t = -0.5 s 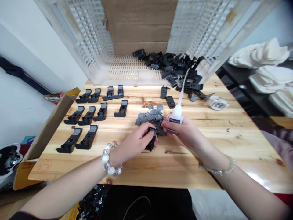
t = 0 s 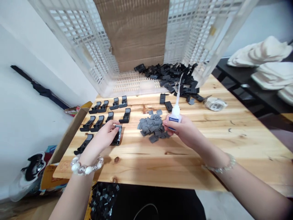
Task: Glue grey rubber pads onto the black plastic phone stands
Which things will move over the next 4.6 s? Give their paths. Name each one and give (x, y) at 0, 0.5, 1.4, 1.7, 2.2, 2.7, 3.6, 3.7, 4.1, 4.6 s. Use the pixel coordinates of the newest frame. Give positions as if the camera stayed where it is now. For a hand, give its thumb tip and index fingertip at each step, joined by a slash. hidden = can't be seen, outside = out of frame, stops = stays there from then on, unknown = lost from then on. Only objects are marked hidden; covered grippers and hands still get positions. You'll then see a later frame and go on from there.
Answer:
white glue bottle with long nozzle: (175, 117) (178, 113) (188, 105) (187, 106) (170, 123) (166, 128) (175, 115) (176, 115) (169, 123) (169, 124)
black plastic phone stand: (117, 136) (117, 127) (112, 138) stops
black plastic phone stand: (169, 106) (169, 106) (169, 106) (169, 107) (153, 134) (157, 145) (153, 131) (152, 128) (150, 127) (149, 126)
grey rubber pad: hidden hidden hidden hidden hidden hidden (160, 126) (160, 127) (154, 130) (155, 129)
left hand: (121, 126)/(120, 124) (122, 128)/(123, 124) (148, 129)/(147, 127) (153, 132)/(155, 126) (156, 134)/(157, 127) (161, 140)/(162, 139) (155, 129)/(155, 125) (154, 129)/(155, 124) (154, 129)/(153, 123) (154, 130)/(152, 122)
right hand: (162, 122)/(167, 124) (165, 118)/(169, 120) (174, 109)/(178, 108) (171, 111)/(177, 111) (157, 132)/(160, 130) (157, 137)/(159, 135) (166, 126)/(169, 121) (165, 126)/(168, 122) (159, 132)/(161, 124) (158, 130)/(160, 125)

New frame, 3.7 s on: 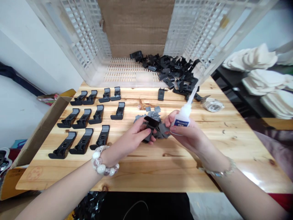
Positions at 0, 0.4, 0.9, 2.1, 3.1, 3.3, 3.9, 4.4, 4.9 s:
white glue bottle with long nozzle: (183, 116) (174, 124) (173, 125) (182, 118) (170, 128) (170, 130) (173, 126) (180, 121) (185, 108)
black plastic phone stand: (150, 128) (147, 126) (147, 125) (150, 127) (152, 136) (152, 136) (156, 133) (152, 130) (149, 129)
grey rubber pad: (163, 128) (155, 132) (155, 130) (168, 126) (153, 140) (152, 139) (156, 134) (152, 132) (149, 128)
left hand: (154, 129)/(155, 123) (155, 131)/(153, 123) (155, 131)/(151, 121) (152, 130)/(153, 108) (155, 126)/(159, 125) (154, 127)/(159, 127) (162, 136)/(163, 128) (158, 131)/(161, 128) (155, 127)/(158, 130)
right hand: (169, 129)/(172, 123) (160, 134)/(163, 125) (159, 131)/(162, 126) (168, 126)/(173, 121) (153, 140)/(160, 134) (153, 140)/(160, 134) (156, 137)/(164, 131) (173, 118)/(167, 119) (189, 104)/(183, 112)

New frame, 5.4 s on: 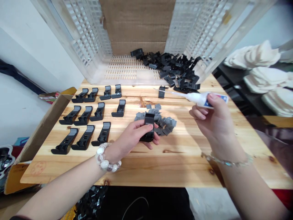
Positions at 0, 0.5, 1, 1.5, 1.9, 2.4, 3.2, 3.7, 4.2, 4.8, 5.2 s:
white glue bottle with long nozzle: (205, 100) (204, 107) (204, 107) stops
black plastic phone stand: (148, 128) (150, 129) (151, 130) (150, 130) (151, 130) (151, 130) (152, 129) (152, 132) stops
grey rubber pad: (149, 123) (151, 124) (152, 124) (152, 125) (152, 124) (152, 125) (152, 125) stops
left hand: (155, 125)/(158, 128) (156, 127)/(159, 131) (157, 128)/(159, 132) (157, 128)/(159, 132) (157, 128)/(159, 131) (157, 128)/(159, 132) (158, 129)/(158, 132) (158, 133)/(157, 138) (158, 133)/(156, 139) (157, 133)/(156, 139) (156, 133)/(158, 136)
right hand: (203, 95)/(209, 103) (198, 104)/(206, 101) (198, 105)/(206, 101) (198, 105)/(207, 102) (197, 105)/(206, 102) (197, 105)/(206, 102) (199, 104)/(208, 103) (196, 106)/(208, 103) stops

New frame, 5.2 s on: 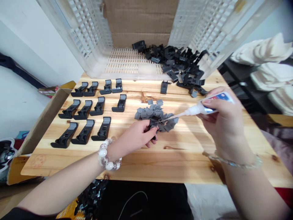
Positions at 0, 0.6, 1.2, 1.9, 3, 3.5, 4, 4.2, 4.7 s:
white glue bottle with long nozzle: (212, 104) (213, 104) (212, 106) (218, 104) (175, 116) (182, 113) (179, 116) stops
grey rubber pad: (154, 123) (153, 123) (152, 123) (153, 124) (156, 124) (161, 117) (160, 121) stops
left hand: (158, 129)/(159, 132) (159, 128)/(158, 131) (158, 127)/(158, 132) (158, 125)/(159, 129) (159, 124)/(162, 124) (159, 131)/(167, 130) (158, 132)/(166, 133) stops
right hand: (201, 101)/(212, 100) (202, 100)/(215, 100) (198, 102)/(212, 101) (207, 99)/(219, 99) (160, 121)/(161, 118) (164, 117)/(168, 116) (162, 121)/(167, 119) (162, 121)/(166, 121) (162, 120)/(167, 118)

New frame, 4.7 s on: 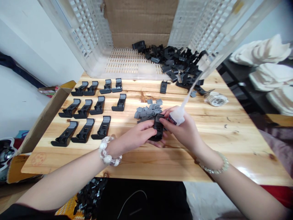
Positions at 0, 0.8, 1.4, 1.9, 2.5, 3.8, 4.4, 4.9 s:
black plastic phone stand: (157, 128) (153, 132) (150, 133) (148, 132) (147, 131) (120, 122) stops
grey rubber pad: (159, 119) (157, 123) (154, 122) (152, 120) (151, 120) (120, 117) stops
left hand: (161, 131)/(166, 132) (159, 121)/(154, 127) (159, 121)/(156, 122) (157, 119)/(154, 121) (156, 119)/(154, 120) (147, 124)/(144, 122) (154, 126)/(157, 128) (155, 125)/(155, 118)
right hand: (161, 119)/(166, 117) (158, 121)/(166, 120) (160, 118)/(164, 119) (161, 117)/(167, 117) (161, 117)/(166, 117) (158, 120)/(163, 118) (160, 124)/(163, 119) (159, 127)/(164, 118)

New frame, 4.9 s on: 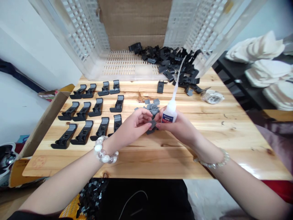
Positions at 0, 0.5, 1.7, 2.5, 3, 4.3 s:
white glue bottle with long nozzle: (169, 114) (177, 111) (172, 113) (171, 116) (187, 100) (171, 114)
black plastic phone stand: (160, 87) (160, 87) (160, 87) (160, 87) (162, 84) (153, 126)
grey rubber pad: (153, 123) (155, 123) (155, 122) (156, 127) (169, 104) (154, 121)
left hand: (152, 125)/(152, 118) (155, 126)/(152, 116) (151, 127)/(155, 112) (161, 128)/(160, 117) (167, 90)/(160, 88) (154, 128)/(157, 122)
right hand: (156, 126)/(161, 117) (159, 122)/(166, 114) (157, 123)/(161, 116) (158, 128)/(157, 122) (170, 104)/(174, 103) (155, 120)/(160, 122)

